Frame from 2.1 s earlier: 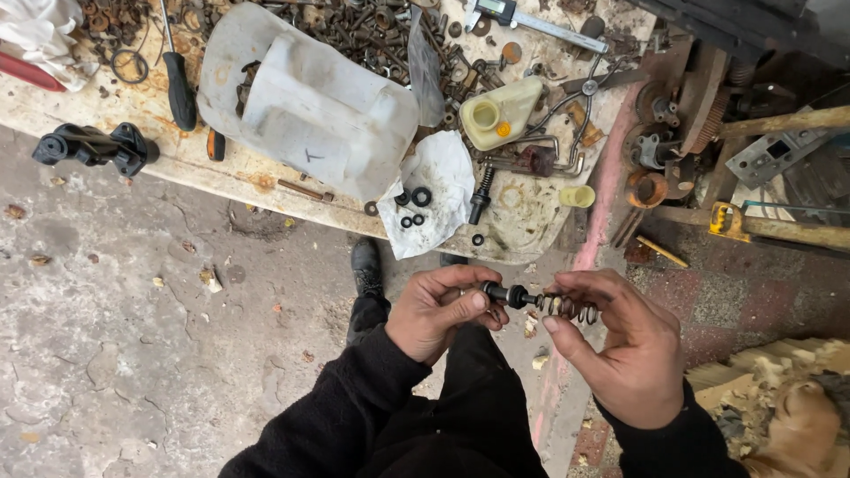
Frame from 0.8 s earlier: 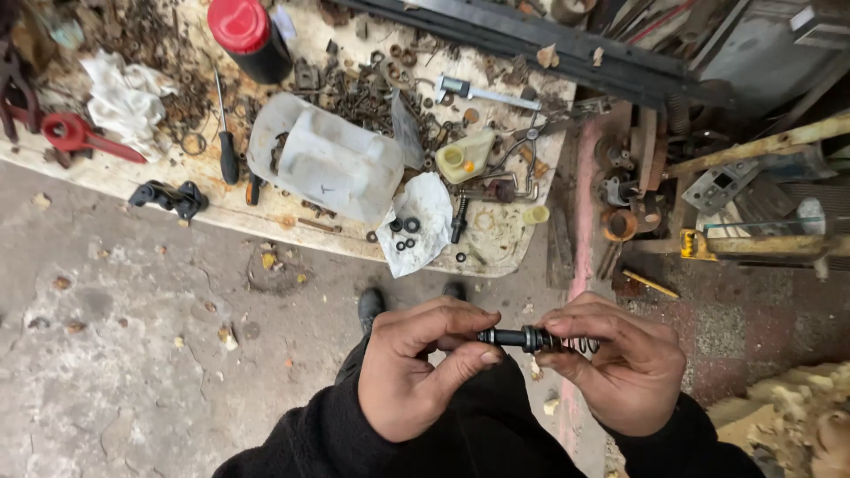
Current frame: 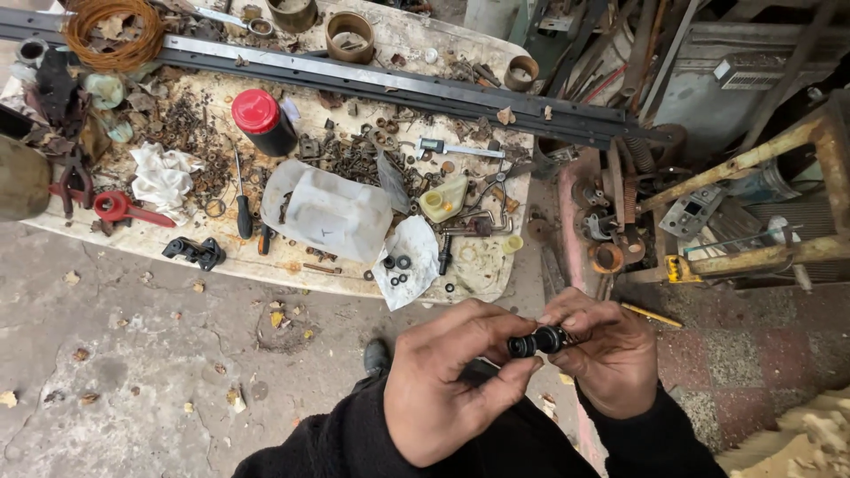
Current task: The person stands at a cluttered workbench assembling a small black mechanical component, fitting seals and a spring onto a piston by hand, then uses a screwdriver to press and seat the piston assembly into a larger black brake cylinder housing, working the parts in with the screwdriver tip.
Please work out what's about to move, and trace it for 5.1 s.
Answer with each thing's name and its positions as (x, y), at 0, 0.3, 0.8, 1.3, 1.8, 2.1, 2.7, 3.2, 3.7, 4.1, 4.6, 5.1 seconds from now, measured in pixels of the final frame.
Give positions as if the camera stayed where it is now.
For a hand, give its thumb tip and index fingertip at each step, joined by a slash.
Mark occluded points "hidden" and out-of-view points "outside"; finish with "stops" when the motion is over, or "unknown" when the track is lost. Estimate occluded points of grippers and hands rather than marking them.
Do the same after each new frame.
black piston with spring: (545, 340) (544, 333) (523, 289) (486, 259) (481, 254) (481, 255) (482, 256) (471, 260) stops
left hand: (529, 366)/(527, 329) (529, 357)/(529, 319) (517, 297)/(520, 270) (500, 259)/(501, 249) (495, 255)/(498, 247) (494, 256)/(496, 247) (496, 258)/(498, 244) (485, 266)/(485, 243) (422, 325)/(412, 295) (361, 410)/(347, 392) (301, 450)/(292, 441) (256, 404)/(244, 394)
right hand: (557, 359)/(573, 329) (553, 354)/(569, 322) (524, 304)/(541, 278) (493, 263)/(500, 236) (487, 261)/(496, 234) (485, 262)/(495, 234) (485, 264)/(495, 235) (484, 272)/(502, 241) (507, 349)/(519, 328) (486, 364)/(486, 341) (439, 371)/(436, 351) (343, 401)/(347, 382)

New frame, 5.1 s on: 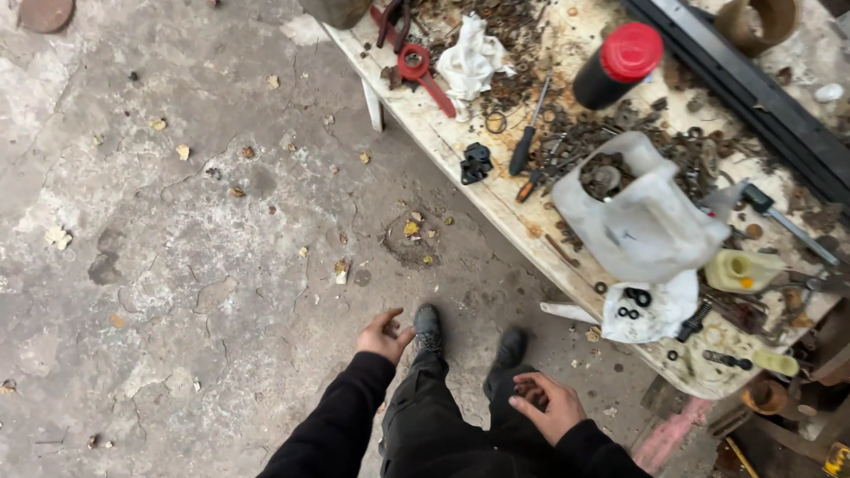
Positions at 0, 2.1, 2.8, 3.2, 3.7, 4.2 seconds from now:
black brake cylinder housing: (475, 163) (479, 195) (744, 350) outside hidden outside
left hand: (413, 332)/(401, 312) (479, 239)/(468, 214) outside/(701, 445) outside unknown

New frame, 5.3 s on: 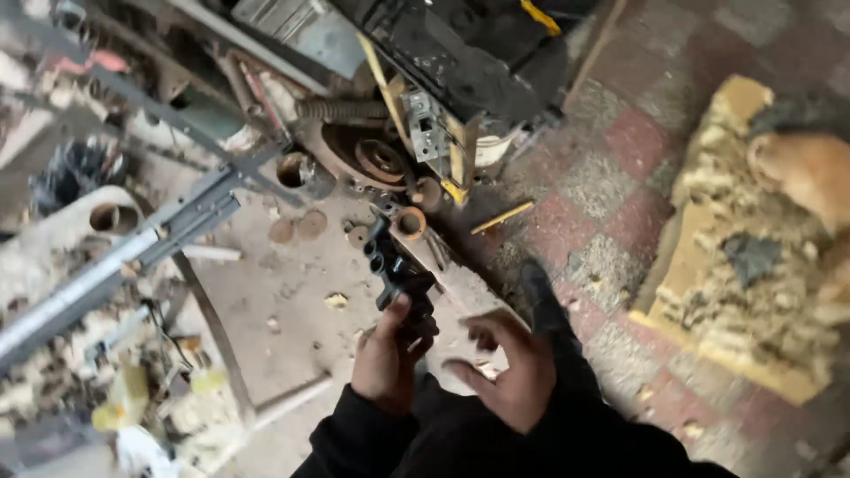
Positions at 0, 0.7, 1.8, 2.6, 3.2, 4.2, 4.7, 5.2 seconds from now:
black piston with spring: outside outside outside outside (179, 475) outside outside outside
black brake cylinder housing: (398, 272) (367, 344) outside (180, 457) outside outside outside hidden
left hand: (396, 306)/(415, 313) (366, 360)/(399, 345) outside (245, 427)/(230, 425) (180, 475)/outside outside outside outside
right hand: (438, 378)/(451, 340) (379, 374)/(355, 342) outside (194, 469)/(171, 445) outside/(171, 468) outside outside unknown

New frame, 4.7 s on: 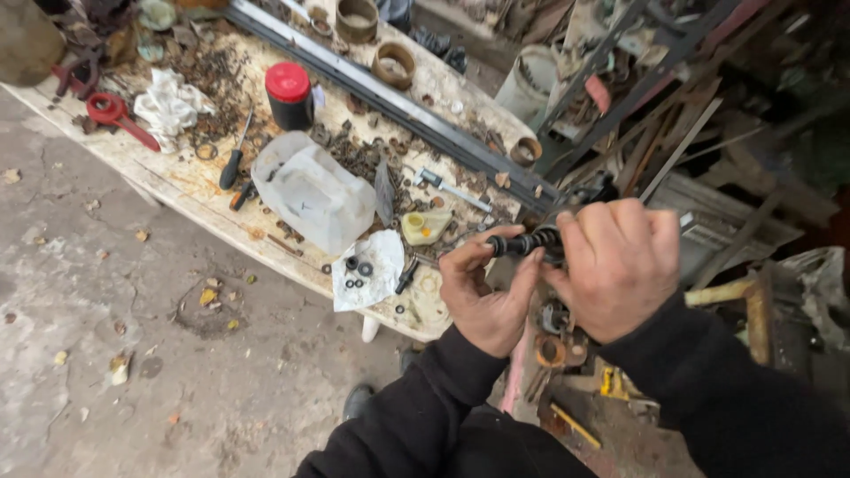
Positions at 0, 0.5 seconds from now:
black piston with spring: (529, 242) (582, 182)
black brake cylinder housing: (584, 206) (790, 22)
left hand: (537, 260)/(489, 250) (627, 198)/(525, 203)
right hand: (546, 261)/(564, 217) (690, 142)/(700, 117)

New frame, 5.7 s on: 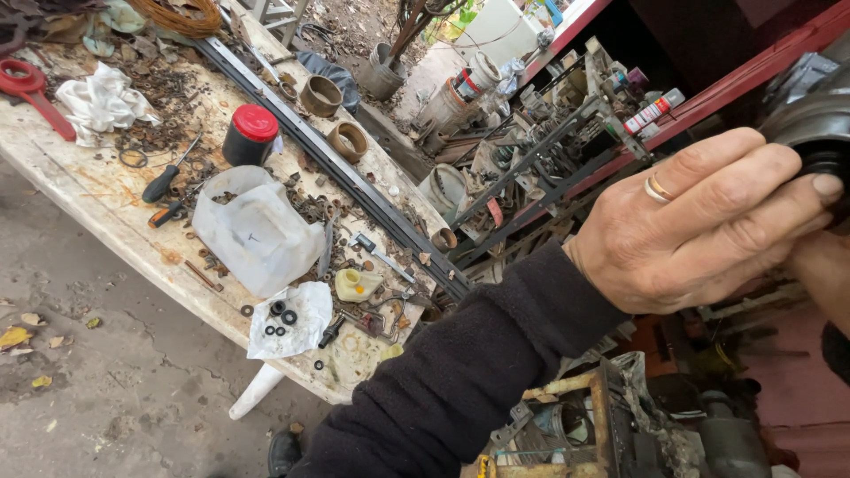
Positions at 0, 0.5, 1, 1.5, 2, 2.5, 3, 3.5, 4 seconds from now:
black brake cylinder housing: hidden hidden (771, 126) (679, 138) (716, 104) (780, 117) outside outside (739, 213)
left hand: (793, 207)/(829, 170) (795, 205)/(818, 162) (759, 232)/(712, 148) (663, 247)/(608, 216) (666, 212)/(631, 179) (715, 242)/(674, 164) (805, 230)/(806, 142) (801, 219)/(804, 178) (746, 243)/(745, 213)

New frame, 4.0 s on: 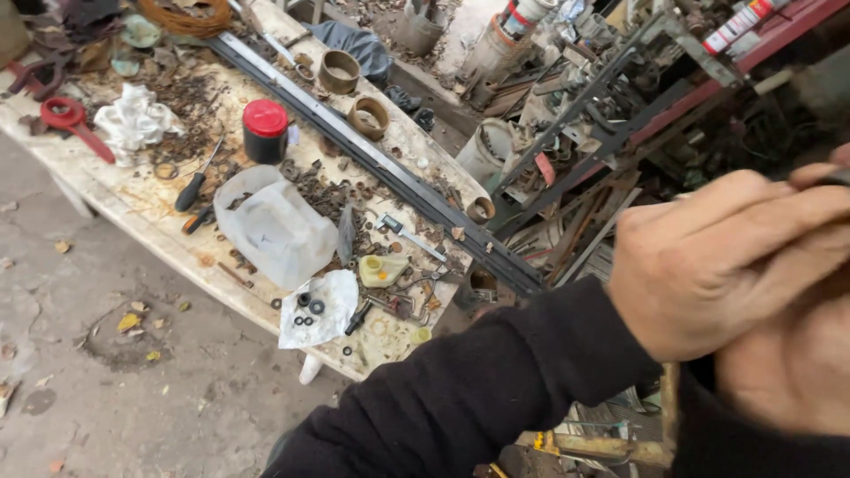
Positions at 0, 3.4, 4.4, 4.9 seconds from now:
black brake cylinder housing: (834, 177) hidden (695, 134) (655, 143)
orange and black screwdriver: (199, 219) (211, 149) (532, 239) (499, 216)
left hand: (823, 241)/(821, 199) (193, 250)/(192, 245) (454, 219)/(487, 164) (435, 198)/(468, 155)
right hand: (849, 228)/(802, 212) (576, 279)/(557, 268) (698, 181)/(641, 183) (638, 187)/(589, 187)

